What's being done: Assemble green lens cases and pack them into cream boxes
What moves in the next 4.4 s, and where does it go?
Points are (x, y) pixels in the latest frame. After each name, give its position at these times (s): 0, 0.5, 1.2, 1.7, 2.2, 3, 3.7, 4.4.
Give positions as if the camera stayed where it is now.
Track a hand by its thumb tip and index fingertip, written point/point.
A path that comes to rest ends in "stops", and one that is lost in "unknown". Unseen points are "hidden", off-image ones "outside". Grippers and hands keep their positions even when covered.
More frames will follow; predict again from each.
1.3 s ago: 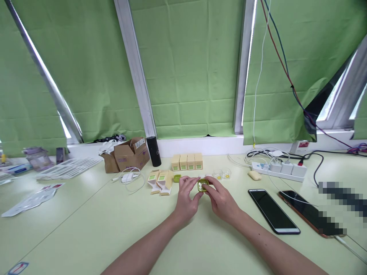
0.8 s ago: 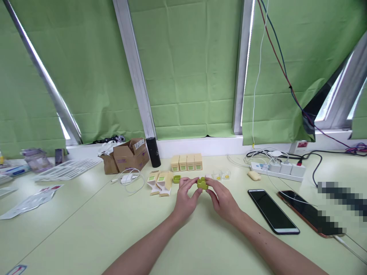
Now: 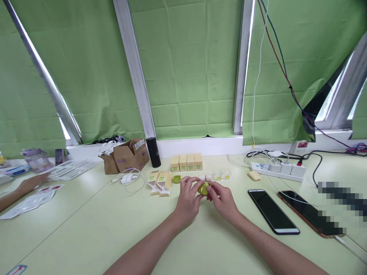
green lens case lid: (204, 188) (197, 183) (195, 183) (194, 182) (194, 182) (195, 183) (196, 184) (199, 186)
small white lens case insert: (209, 177) (209, 177) (206, 179) (206, 177) (208, 181) (210, 184) (207, 182) (206, 185)
left hand: (200, 193)/(205, 182) (198, 189)/(195, 178) (198, 190)/(193, 179) (197, 189)/(192, 178) (197, 189)/(191, 178) (198, 190)/(191, 178) (198, 191)/(193, 179) (200, 194)/(199, 181)
right hand: (208, 187)/(204, 187) (212, 188)/(209, 189) (211, 180)/(208, 178) (208, 176)/(207, 175) (210, 181)/(209, 180) (208, 187)/(209, 182) (206, 184)/(207, 180) (206, 185)/(204, 182)

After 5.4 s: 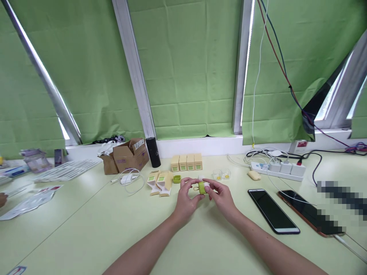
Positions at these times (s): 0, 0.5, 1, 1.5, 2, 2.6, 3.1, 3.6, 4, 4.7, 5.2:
small white lens case insert: (206, 187) (206, 187) (202, 185) (204, 188) (204, 189) (203, 189) (204, 189) (202, 188) (201, 188) (203, 185) (206, 178)
left hand: (203, 195)/(200, 183) (203, 193)/(202, 177) (200, 186)/(198, 175) (202, 187)/(203, 178) (202, 187)/(204, 179) (206, 188)/(203, 181) (204, 189)/(204, 180) (207, 189)/(204, 181) (207, 189)/(204, 181) (205, 188)/(200, 176) (195, 185)/(194, 175)
right hand: (205, 186)/(202, 180) (204, 186)/(204, 183) (203, 189)/(205, 186) (206, 192)/(200, 184) (207, 192)/(200, 184) (208, 193)/(200, 186) (207, 193)/(200, 184) (207, 193)/(200, 186) (208, 192)/(199, 186) (207, 191)/(203, 181) (207, 184)/(207, 179)

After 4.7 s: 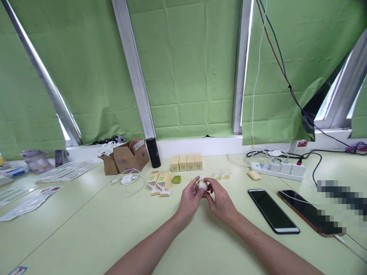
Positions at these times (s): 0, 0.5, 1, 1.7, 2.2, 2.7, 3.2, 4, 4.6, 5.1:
green lens case lid: (200, 184) (204, 182) (203, 186) (200, 185) (196, 181) (192, 177) stops
small white lens case insert: (203, 186) (206, 179) hidden hidden (200, 184) (195, 181) stops
clear lens case body: (225, 175) (225, 175) (225, 175) (225, 175) (227, 176) (207, 185) (204, 195) (203, 196) (210, 184) (207, 185)
left hand: (205, 188)/(200, 176) (195, 185)/(194, 175) (200, 193)/(204, 180) (201, 190)/(200, 180) (198, 183)/(196, 178) (193, 179)/(191, 176) (192, 178)/(191, 177) stops
right hand: (207, 191)/(203, 181) (207, 184)/(207, 179) (208, 181)/(204, 186) (214, 179)/(212, 181) (232, 184)/(224, 179) (216, 195)/(205, 193) (213, 196)/(208, 189) (206, 198)/(203, 187) (216, 178)/(208, 180) (208, 188)/(208, 177)

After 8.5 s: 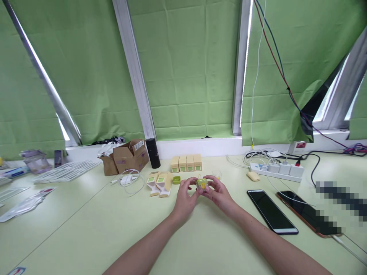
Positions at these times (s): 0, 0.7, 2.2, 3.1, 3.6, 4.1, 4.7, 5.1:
green lens case lid: (202, 184) (204, 182) (198, 184) (200, 192) stops
clear lens case body: (204, 186) (207, 185) (203, 185) (201, 198) stops
open cream box: (163, 183) (163, 183) (163, 183) (163, 183) (163, 183) (165, 179) (164, 176) (175, 167)
left hand: (201, 189)/(198, 181) (199, 190)/(198, 181) (200, 190)/(198, 179) (199, 199)/(203, 188) (193, 186)/(192, 179) (167, 181)/(163, 175) (166, 179)/(163, 173) (179, 175)/(179, 168)
right hand: (207, 187)/(205, 179) (209, 185)/(206, 180) (213, 181)/(215, 174) (213, 183)/(215, 178) (214, 183)/(215, 178) (213, 183)/(215, 178) (213, 183)/(214, 179) (209, 183)/(209, 179)

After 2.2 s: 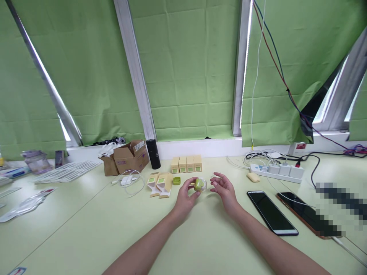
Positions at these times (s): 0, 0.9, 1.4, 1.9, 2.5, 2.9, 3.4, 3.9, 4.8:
green lens case lid: (198, 185) (200, 193) stops
clear lens case body: (203, 186) (201, 199) stops
open cream box: (164, 183) (164, 183) (164, 183) (165, 180) (165, 177) (176, 167) (206, 178) (207, 182) (198, 188)
left hand: (200, 191)/(198, 179) (199, 199)/(203, 189) (193, 187)/(192, 179) (168, 182)/(164, 176) (166, 180)/(164, 174) (180, 175)/(180, 168) (199, 193)/(205, 188) (197, 191)/(195, 176) (193, 192)/(193, 189)
right hand: (213, 182)/(215, 175) (213, 183)/(215, 178) (214, 184)/(215, 179) (213, 184)/(215, 179) (213, 184)/(214, 179) (209, 184)/(209, 180) (205, 186)/(206, 180) (206, 189)/(209, 179) (213, 188)/(210, 179)

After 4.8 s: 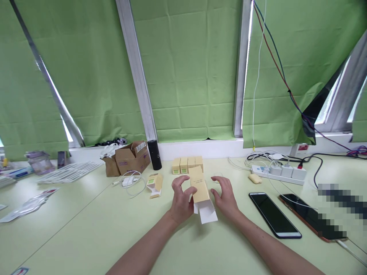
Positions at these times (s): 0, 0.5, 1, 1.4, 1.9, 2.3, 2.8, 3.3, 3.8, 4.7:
open cream box: (200, 189) (194, 176) (196, 178) (198, 180) (199, 182) (202, 181) stops
left hand: (195, 193)/(195, 190) (195, 185)/(190, 174) (192, 180)/(185, 172) (194, 181)/(187, 177) (195, 182)/(189, 180) (195, 186)/(192, 175) (200, 193)/(198, 180) (199, 189)/(198, 179) stops
right hand: (214, 189)/(212, 180) (214, 189)/(212, 180) (212, 191)/(209, 180) (211, 194)/(204, 181) (212, 191)/(203, 183) (212, 188)/(206, 180) stops

